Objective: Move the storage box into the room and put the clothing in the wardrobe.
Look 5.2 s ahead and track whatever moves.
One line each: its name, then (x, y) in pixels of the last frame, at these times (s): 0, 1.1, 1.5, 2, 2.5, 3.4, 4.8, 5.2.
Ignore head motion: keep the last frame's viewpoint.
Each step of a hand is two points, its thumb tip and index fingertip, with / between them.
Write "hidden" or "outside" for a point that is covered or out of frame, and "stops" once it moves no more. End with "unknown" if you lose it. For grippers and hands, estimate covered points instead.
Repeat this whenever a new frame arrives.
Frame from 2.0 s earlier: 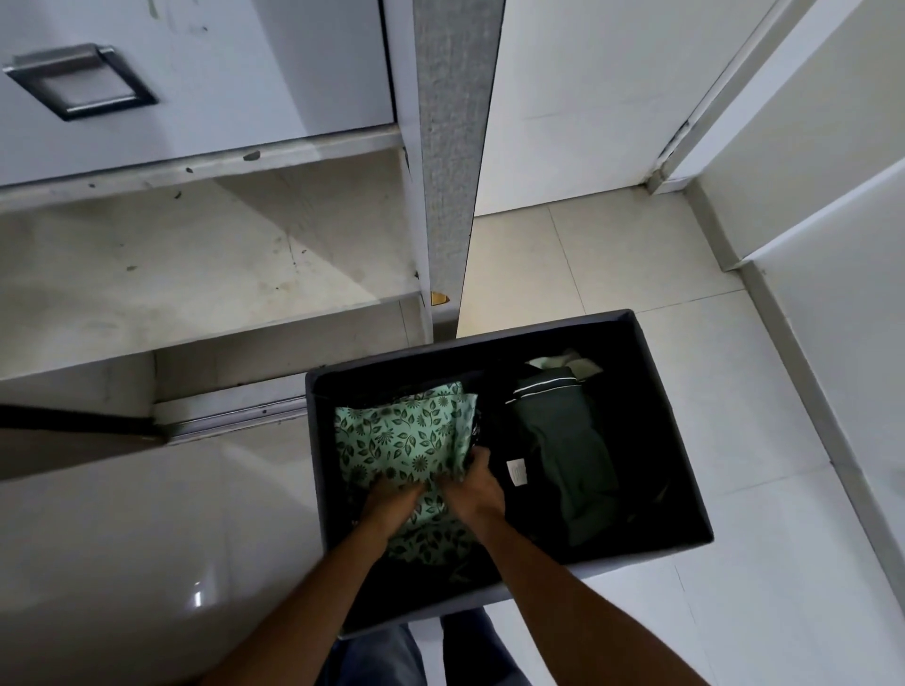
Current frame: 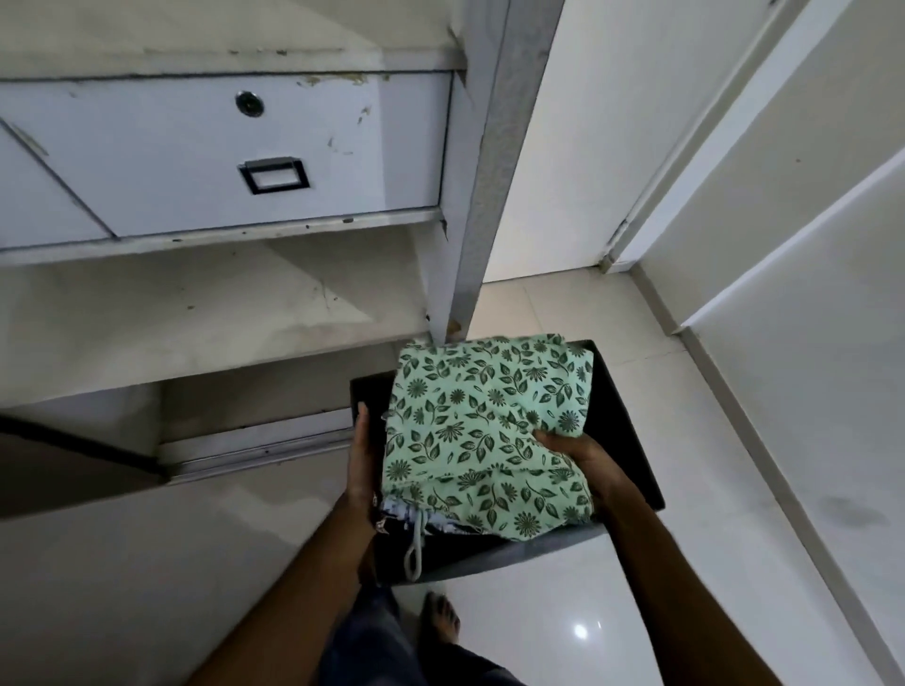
green floral folded clothes bundle: (485, 436) outside outside outside outside outside stops
dark green garment with white stripes: hidden hidden hidden hidden hidden hidden (523, 435) (501, 436)
left hand: (368, 412)/(415, 415) outside outside outside outside (363, 326)/(373, 323) (520, 455)/(521, 445) (485, 410)/(494, 421)
right hand: (521, 440)/(522, 419) outside outside outside outside (410, 335)/(395, 328) (523, 477)/(529, 442) (512, 449)/(504, 411)

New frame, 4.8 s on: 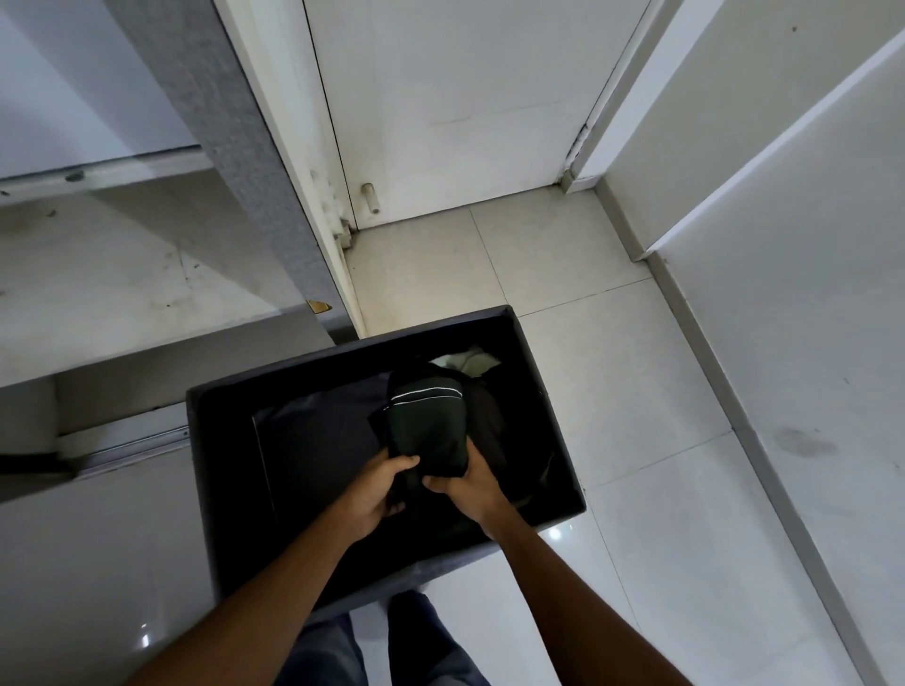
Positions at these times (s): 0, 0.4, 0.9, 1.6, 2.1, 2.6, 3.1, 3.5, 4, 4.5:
dark green garment with white stripes: (428, 431) (379, 455) outside outside outside outside outside stops
charcoal and pale green folded clothes stack: (488, 417) (488, 417) (488, 417) (488, 417) (488, 417) (488, 417) (488, 417) (456, 425) (458, 441) (444, 438)
left hand: (420, 461)/(424, 446) (347, 431)/(373, 435) outside outside outside outside (290, 430)/(307, 421) (463, 467)/(409, 441) (439, 462)/(408, 432) (444, 457)/(401, 450)
right hand: (422, 489)/(434, 441) (388, 475)/(385, 421) outside/(27, 269) outside outside outside (390, 440)/(378, 412) (486, 458)/(512, 403) (484, 427)/(455, 361) (476, 436)/(522, 388)

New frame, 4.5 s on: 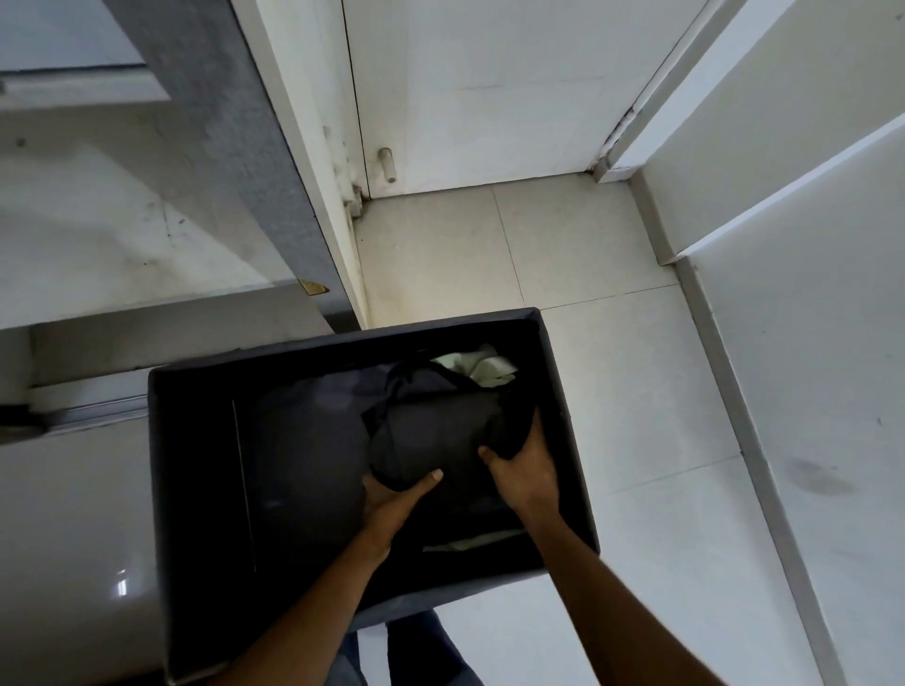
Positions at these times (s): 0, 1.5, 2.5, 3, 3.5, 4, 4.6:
dark fabric storage box: (368, 478) (368, 478) hidden hidden hidden hidden (386, 474)
charcoal and pale green folded clothes stack: (445, 453) (357, 506) hidden hidden hidden hidden hidden
left hand: (442, 471)/(394, 454) (233, 576)/(296, 447) unknown
right hand: (481, 451)/(538, 402) (404, 544)/(432, 423) unknown

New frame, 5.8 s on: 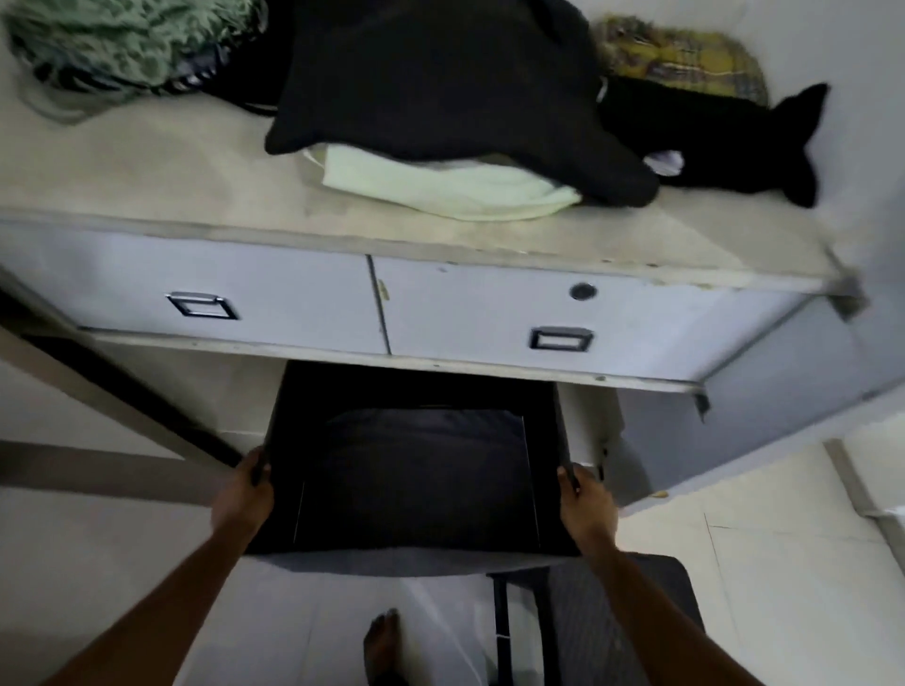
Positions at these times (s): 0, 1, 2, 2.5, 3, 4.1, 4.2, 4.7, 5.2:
dark fabric storage box: (417, 470) (393, 403) (393, 403) (393, 403) (393, 403) hidden hidden hidden hidden
gray sliding wardrobe door: (85, 431) (85, 431) outside outside outside (294, 155) (331, 156) (441, 155) (453, 160)
left hand: (262, 474)/(264, 451) (305, 392)/(322, 396) outside outside outside (362, 232)/(354, 93) (414, 238)/(429, 101) (626, 266)/(737, 141) (681, 268)/(803, 143)
right hand: (564, 471)/(561, 474) (527, 415)/(523, 413) outside unknown

